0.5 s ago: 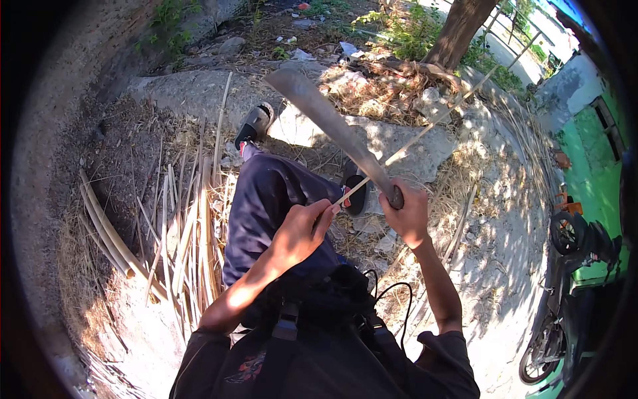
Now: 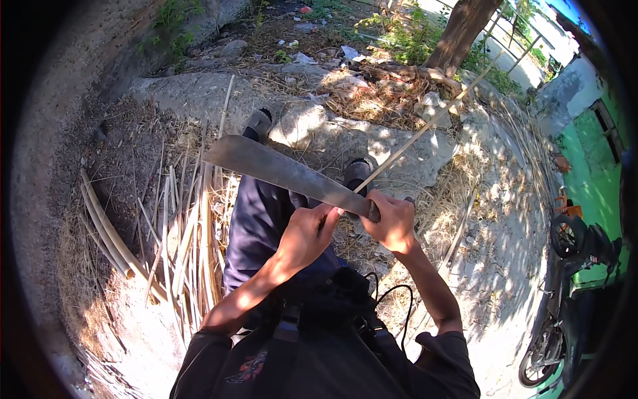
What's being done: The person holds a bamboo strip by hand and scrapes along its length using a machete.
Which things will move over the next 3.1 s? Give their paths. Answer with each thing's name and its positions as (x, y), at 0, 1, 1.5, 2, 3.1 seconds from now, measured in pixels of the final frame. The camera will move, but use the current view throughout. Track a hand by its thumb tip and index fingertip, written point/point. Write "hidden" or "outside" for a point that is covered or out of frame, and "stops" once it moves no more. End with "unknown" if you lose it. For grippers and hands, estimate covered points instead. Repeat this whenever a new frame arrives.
machete: (294, 177) (298, 164) (399, 109) (372, 134) (309, 173)
long thin bamboo strip: (429, 125) (409, 137) (381, 155) (390, 151) (420, 131)
left hand: (340, 209)/(334, 219) (336, 213)/(324, 223) (315, 222)/(306, 232) (328, 213)/(321, 223) (347, 213)/(343, 222)
right hand: (363, 211)/(369, 200) (368, 200)/(376, 189) (411, 166)/(416, 166) (394, 188)/(399, 186) (366, 210)/(373, 200)

